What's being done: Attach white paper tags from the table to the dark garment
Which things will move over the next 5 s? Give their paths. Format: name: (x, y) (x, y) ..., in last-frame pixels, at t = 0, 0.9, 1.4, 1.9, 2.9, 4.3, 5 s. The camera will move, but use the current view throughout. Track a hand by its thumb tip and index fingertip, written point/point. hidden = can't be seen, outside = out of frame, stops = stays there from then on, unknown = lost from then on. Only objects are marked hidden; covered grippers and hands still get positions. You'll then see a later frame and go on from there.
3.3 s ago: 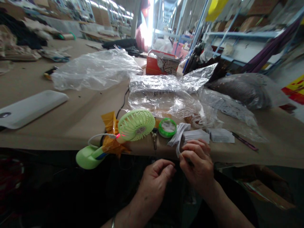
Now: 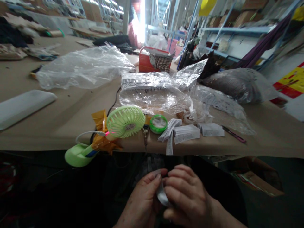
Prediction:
white printed paper tag: hidden (178, 187) (170, 201) hidden hidden hidden hidden
white printed paper tag: hidden hidden hidden hidden (155, 201) (147, 219) (141, 208)
left hand: (166, 176)/(165, 171) (173, 174)/(178, 175) (178, 181)/(181, 180) unknown
right hand: (168, 206)/(167, 193) (185, 185)/(181, 189) (174, 204)/(170, 210) (206, 147)/(209, 134) (162, 208)/(155, 210) (158, 209)/(145, 192) (150, 192)/(144, 176)

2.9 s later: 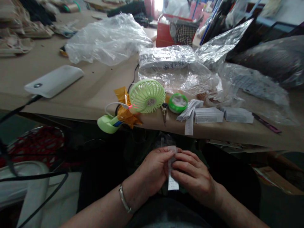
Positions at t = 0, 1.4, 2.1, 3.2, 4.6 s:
white printed paper tag: (172, 168) (165, 179) (160, 171) (162, 142) (163, 139)
left hand: (179, 154)/(182, 152) (176, 167)/(177, 179) (170, 158)/(173, 165) (162, 132)/(166, 136) (163, 132)/(166, 138)
right hand: (178, 175)/(172, 175) (176, 174)/(163, 160) (167, 161)/(162, 147) (166, 132)/(167, 137) (168, 137)/(167, 135)

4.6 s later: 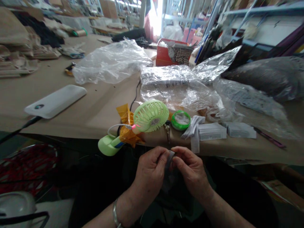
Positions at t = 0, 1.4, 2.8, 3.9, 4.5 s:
long white paper tag: (195, 142) (183, 175) (193, 185) hidden hidden
white printed paper tag: hidden hidden (196, 172) (184, 182) hidden
white printed paper tag: hidden hidden hidden (236, 140) (187, 180)
left hand: (168, 153)/(172, 160) (194, 163)/(193, 166) (203, 165)/(201, 167) (193, 167)/(190, 167) (197, 166)/(196, 165)
right hand: (174, 159)/(172, 156) (207, 153)/(207, 140) (203, 185)/(197, 187) (237, 149)/(236, 142) (196, 190)/(191, 192)

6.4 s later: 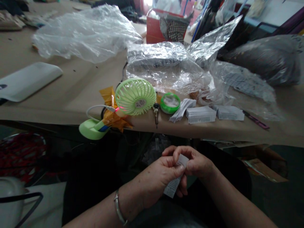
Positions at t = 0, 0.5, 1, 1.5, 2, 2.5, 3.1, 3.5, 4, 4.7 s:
white printed paper tag: (176, 176) (170, 168) (161, 165) (157, 145) (155, 142) (156, 141) (155, 141) (147, 142) hidden hidden
left hand: (189, 166)/(189, 178) (182, 157)/(184, 165) (172, 152)/(173, 162) (164, 146)/(168, 151) (156, 135)/(159, 139) (154, 133)/(159, 137) (154, 133)/(159, 138) (152, 141)/(155, 136) (154, 147)/(158, 147) (159, 149)/(162, 150)
right hand: (186, 171)/(176, 163) (177, 161)/(172, 145) (172, 150)/(168, 137) (159, 141)/(162, 145) (158, 133)/(160, 138) (159, 131)/(160, 135) (159, 132)/(159, 135) (174, 119)/(170, 113) (186, 117)/(186, 116) (182, 122)/(181, 124)

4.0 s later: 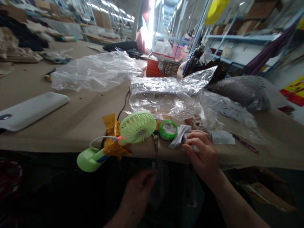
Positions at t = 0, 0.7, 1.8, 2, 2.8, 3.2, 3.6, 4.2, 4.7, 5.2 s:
long white paper tag: hidden hidden (180, 155) (174, 164) (176, 184) (178, 177) hidden hidden hidden hidden
white printed paper tag: hidden hidden hidden hidden (199, 152) (181, 192) (183, 192) (178, 193) hidden hidden
white printed paper tag: hidden hidden hidden hidden hidden hidden hidden (218, 148) (175, 192) (173, 194)
left hand: (154, 176)/(157, 176) (159, 179)/(162, 180) (174, 174)/(177, 176) (183, 162)/(185, 165) (182, 169)/(184, 171) (187, 172)/(188, 174) (192, 179)/(193, 180) (185, 177)/(185, 180) (184, 180)/(184, 178) (183, 181)/(185, 181)
right hand: (185, 145)/(185, 144) (182, 149)/(181, 151) (184, 165)/(181, 169) (182, 190)/(176, 192) (202, 157)/(199, 157) (187, 193)/(182, 197) (186, 197)/(183, 201) (221, 156)/(219, 147) (183, 202)/(177, 205) (179, 203)/(173, 205)

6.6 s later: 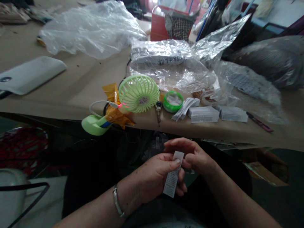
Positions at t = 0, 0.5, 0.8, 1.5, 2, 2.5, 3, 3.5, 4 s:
white printed paper tag: (173, 174) (169, 169) (165, 167) (158, 140) (156, 140) (157, 140) (155, 146) (156, 149) hidden
left hand: (184, 160)/(186, 168) (180, 155)/(182, 166) (176, 153)/(177, 163) (161, 141)/(166, 144) (156, 132)/(160, 136) (156, 130)/(160, 134) (158, 132)/(162, 137) (159, 139)/(161, 140) (160, 147)/(163, 147)
right hand: (184, 160)/(171, 148) (177, 157)/(171, 144) (176, 151)/(173, 140) (162, 137)/(164, 141) (161, 131)/(161, 134) (162, 129)/(161, 132) (162, 130)/(162, 134) (184, 130)/(181, 126) (184, 119)/(184, 121)

